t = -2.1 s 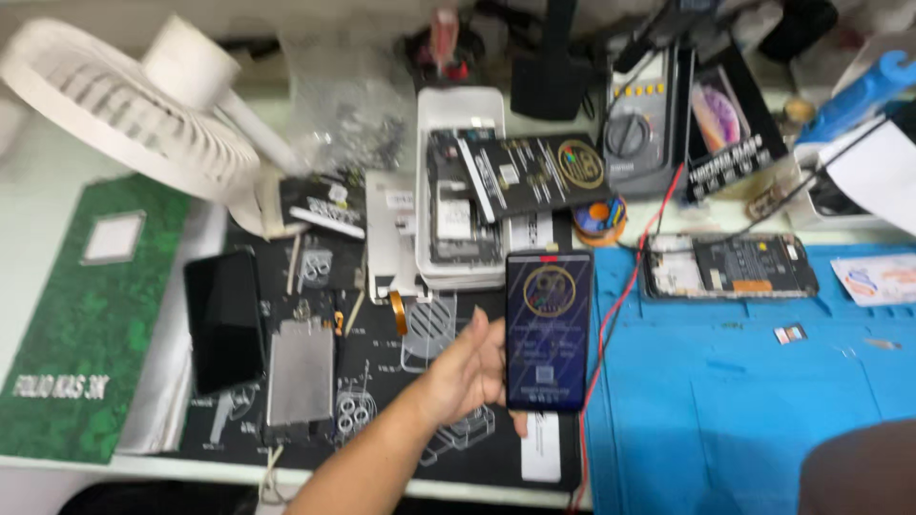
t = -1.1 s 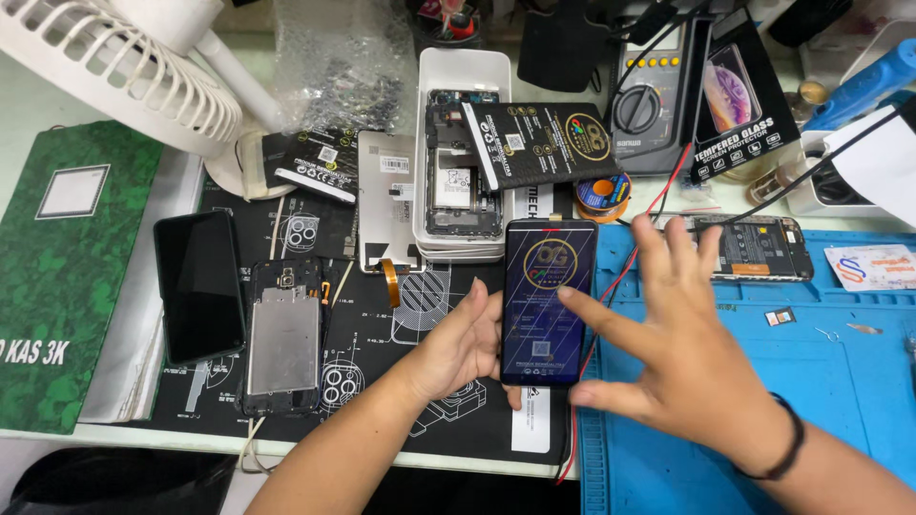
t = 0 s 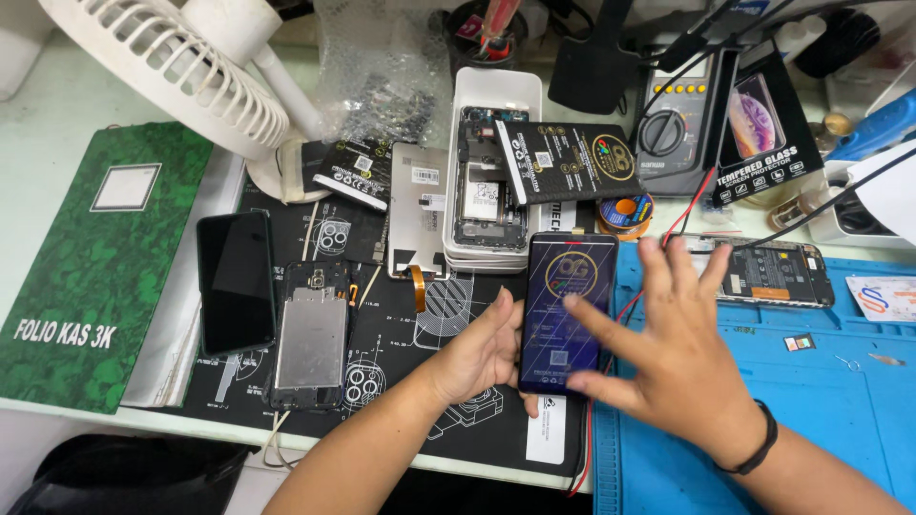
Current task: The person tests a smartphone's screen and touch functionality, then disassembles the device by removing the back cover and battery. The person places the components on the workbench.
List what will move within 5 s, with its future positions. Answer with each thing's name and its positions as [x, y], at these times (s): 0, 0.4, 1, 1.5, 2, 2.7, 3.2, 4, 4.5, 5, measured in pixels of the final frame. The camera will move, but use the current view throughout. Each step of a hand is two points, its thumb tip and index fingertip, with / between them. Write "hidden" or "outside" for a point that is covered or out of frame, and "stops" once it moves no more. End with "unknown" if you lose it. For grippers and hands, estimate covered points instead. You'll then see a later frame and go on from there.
smartphone with gold-logo screen film: [567, 315] [567, 315] [514, 296] [514, 303] [512, 302] [541, 293] stops
left hand: [499, 285]/[571, 310] [500, 287]/[571, 310] [443, 279]/[523, 294] [440, 290]/[520, 296] [439, 295]/[519, 296] [480, 268]/[548, 292] [479, 282]/[542, 290] stops
right hand: [567, 387]/[562, 312] [564, 393]/[559, 320] [526, 396]/[515, 324] [526, 389]/[513, 322] [536, 384]/[529, 317] [551, 373]/[546, 303] [548, 366]/[548, 296] [550, 376]/[548, 306] [553, 360]/[553, 288] [532, 354]/[534, 276]

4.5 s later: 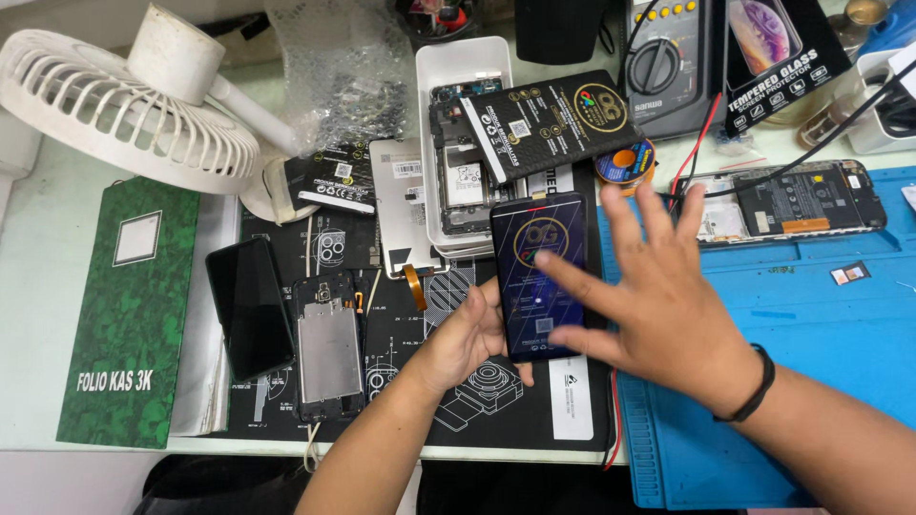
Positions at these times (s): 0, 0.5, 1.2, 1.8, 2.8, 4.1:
left hand: [468, 283]/[542, 269] [465, 282]/[544, 269] [459, 276]/[543, 274] [460, 278]/[541, 269] [449, 273]/[542, 271] [453, 271]/[539, 271]
right hand: [557, 343]/[540, 271] [532, 343]/[516, 262] [575, 399]/[547, 329] [558, 357]/[534, 281] [583, 385]/[556, 316] [554, 353]/[546, 281]

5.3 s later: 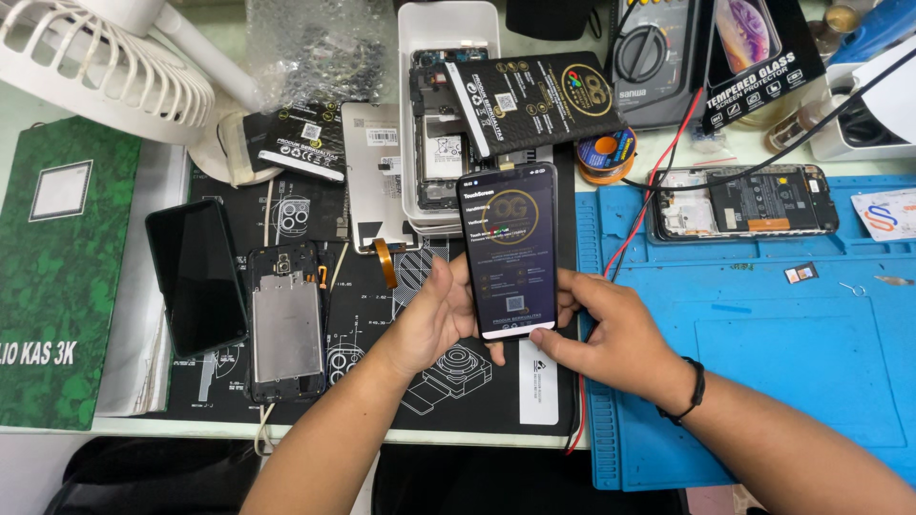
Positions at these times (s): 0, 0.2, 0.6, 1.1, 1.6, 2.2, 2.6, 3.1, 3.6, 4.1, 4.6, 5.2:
left hand: [434, 254]/[527, 255] [432, 255]/[523, 253] [427, 259]/[523, 257] [433, 259]/[520, 253] [432, 259]/[516, 251] [428, 259]/[521, 256] [428, 259]/[517, 253] [433, 262]/[514, 254] [426, 261]/[516, 253] [425, 257]/[516, 252] [425, 258]/[519, 261] [423, 253]/[508, 245]
right hand: [522, 336]/[523, 264] [526, 336]/[528, 271] [538, 333]/[547, 270] [550, 293]/[572, 214] [533, 352]/[526, 282] [536, 396]/[518, 341] [515, 351]/[524, 268] [494, 323]/[506, 236] [501, 324]/[515, 243] [541, 320]/[567, 236] [526, 299]/[544, 277] [504, 344]/[536, 267]

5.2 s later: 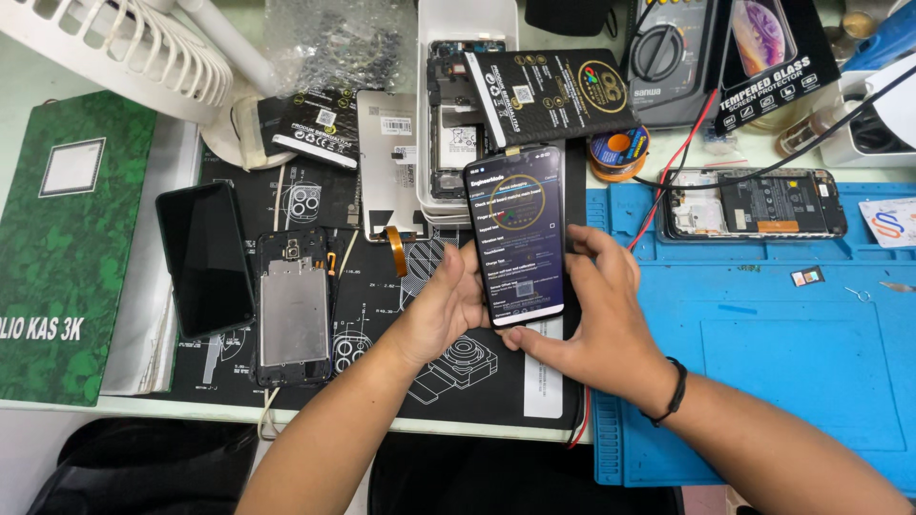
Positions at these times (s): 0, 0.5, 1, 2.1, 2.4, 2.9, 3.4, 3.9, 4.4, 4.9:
smartphone with gold-logo screen film: [518, 237] [523, 241] [520, 235] [532, 250] [534, 251] [530, 249] stops
left hand: [443, 239]/[522, 237] [446, 245]/[528, 240] [446, 241]/[524, 237] [454, 250]/[541, 259] [453, 251]/[539, 257] [453, 250]/[532, 250] [446, 241]/[531, 247] stops
right hand: [515, 334]/[550, 259] [536, 318]/[554, 272] [524, 322]/[556, 254] [552, 261]/[559, 268] [530, 292]/[565, 282] [543, 283]/[563, 282] [545, 286]/[546, 266] [528, 294]/[559, 250] [524, 290]/[559, 203] [539, 374]/[532, 308]

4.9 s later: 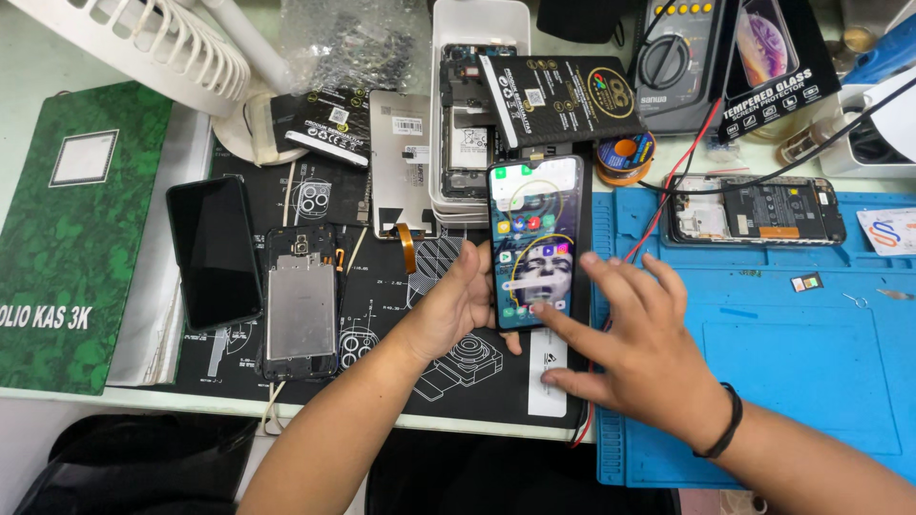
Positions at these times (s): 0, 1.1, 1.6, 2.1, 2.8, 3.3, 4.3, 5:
right hand: [545, 372]/[540, 306] [530, 292]/[547, 214] [520, 290]/[539, 209] [515, 302]/[533, 221] [481, 287]/[502, 189] [498, 352]/[503, 268] [562, 385]/[565, 319] [557, 387]/[551, 322]

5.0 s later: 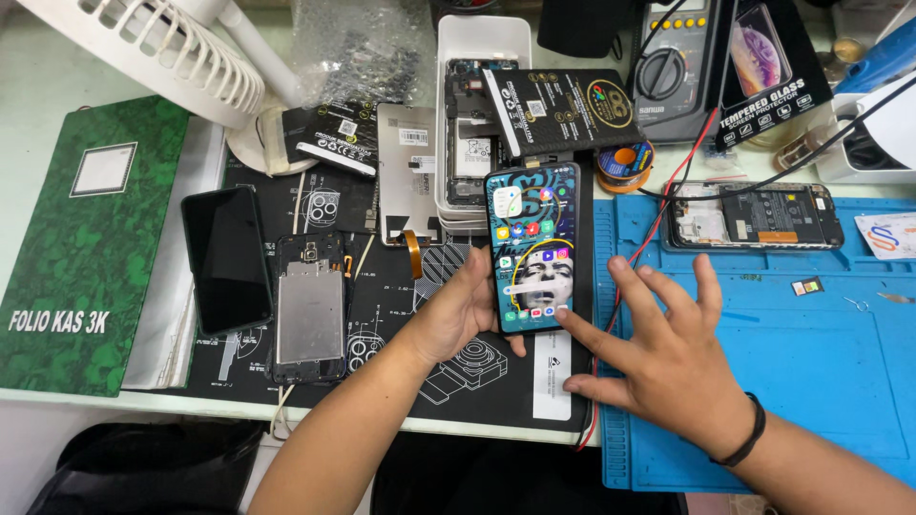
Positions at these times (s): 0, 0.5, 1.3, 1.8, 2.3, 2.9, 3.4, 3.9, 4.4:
right hand: [561, 388]/[554, 323] [567, 380]/[559, 314] [546, 285]/[560, 183] [523, 317]/[531, 221] [511, 330]/[516, 239] [517, 300]/[528, 207] [522, 330]/[529, 241] [580, 397]/[566, 324] [540, 302]/[541, 212]

